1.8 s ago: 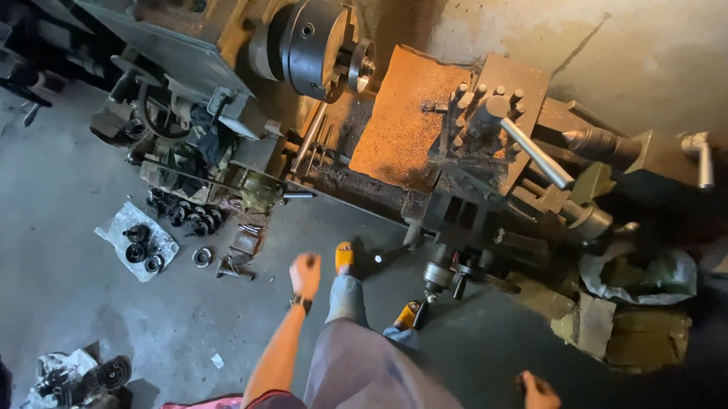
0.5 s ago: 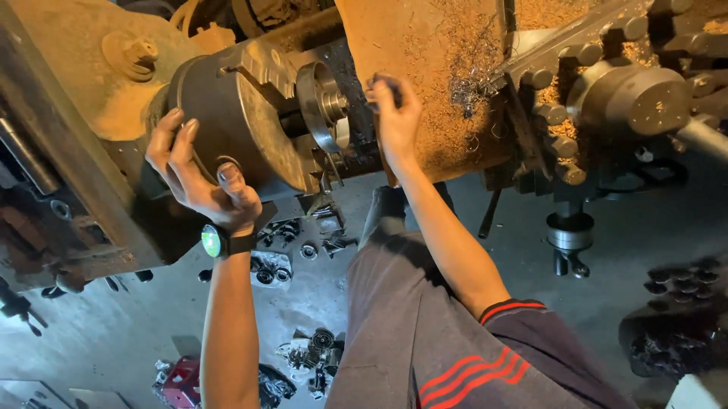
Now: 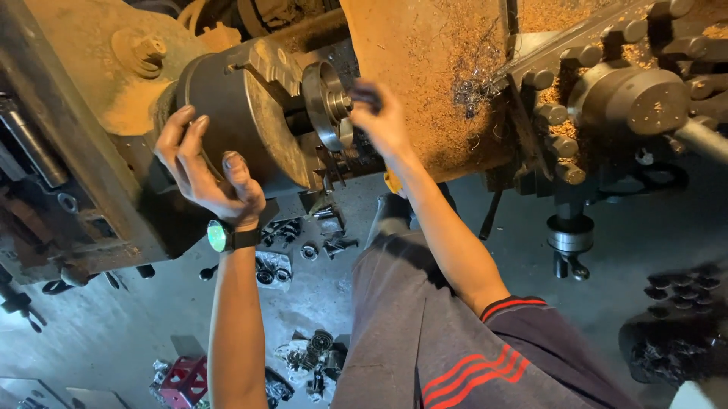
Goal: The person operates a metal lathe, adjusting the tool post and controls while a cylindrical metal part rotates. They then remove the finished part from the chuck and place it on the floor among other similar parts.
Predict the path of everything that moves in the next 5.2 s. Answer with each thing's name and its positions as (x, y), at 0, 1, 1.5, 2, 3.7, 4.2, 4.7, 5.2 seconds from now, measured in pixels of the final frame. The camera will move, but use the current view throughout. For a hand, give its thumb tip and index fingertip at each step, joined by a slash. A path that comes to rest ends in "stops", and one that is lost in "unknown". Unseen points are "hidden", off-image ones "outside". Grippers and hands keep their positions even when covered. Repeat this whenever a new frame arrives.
slim metal wrench: hidden hidden hidden hidden hidden hidden (373, 126) (370, 145)
left hand: (233, 160)/(210, 120) (211, 179)/(193, 164) (210, 174)/(199, 173) (225, 226)/(197, 189) (337, 250)/(336, 249) (309, 265)/(317, 273) (379, 347)/(385, 344) (277, 344)/(278, 349)
right hand: (346, 115)/(355, 83) (433, 164)/(415, 152) (457, 98)/(461, 104) (424, 146)/(402, 150) unknown

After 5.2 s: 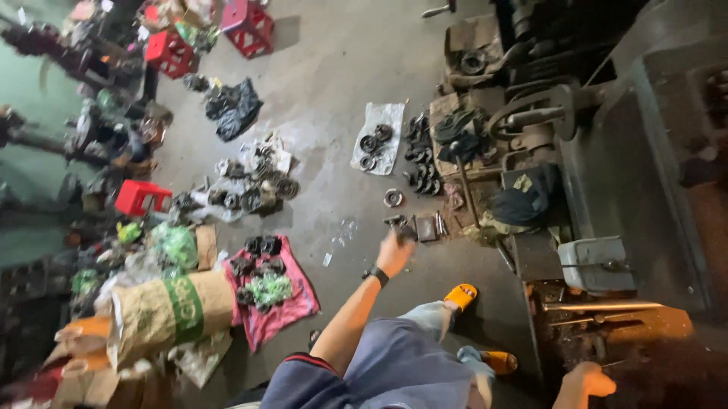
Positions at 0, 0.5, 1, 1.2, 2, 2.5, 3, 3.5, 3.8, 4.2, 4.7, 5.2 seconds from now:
slim metal wrench: (609, 365) (538, 392) outside outside outside outside hidden hidden hidden hidden hidden hidden
left hand: (407, 241)/(397, 238) (413, 42)/(414, 48) outside outside outside outside outside outside outside outside outside outside
right hand: (605, 384)/(605, 374) outside outside outside outside outside (612, 367)/(631, 371) outside outside outside outside outside

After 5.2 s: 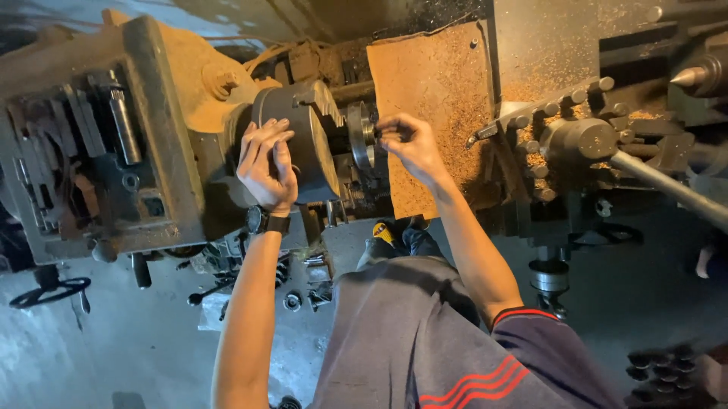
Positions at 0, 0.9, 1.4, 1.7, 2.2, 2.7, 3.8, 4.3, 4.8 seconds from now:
round steel flywheel disc: (362, 136) (362, 136) (360, 141) (384, 136) (388, 215) (347, 298) (244, 362) (239, 360) outside
small steel nut: (379, 132) (382, 136) (383, 130) hidden hidden hidden (95, 220) (113, 213) hidden
left hand: (280, 141)/(294, 136) (277, 144)/(291, 139) (278, 145)/(291, 140) (277, 145)/(289, 140) (333, 202)/(330, 186) (332, 317)/(321, 298) (237, 377)/(239, 359) (235, 374)/(237, 362) outside
right hand: (374, 142)/(379, 123) (385, 133)/(384, 130) (363, 148)/(366, 129) (384, 142)/(383, 132) (398, 201)/(390, 212) (358, 288)/(359, 288) (86, 249)/(84, 233) (99, 196)/(83, 191) (229, 351)/(241, 355)

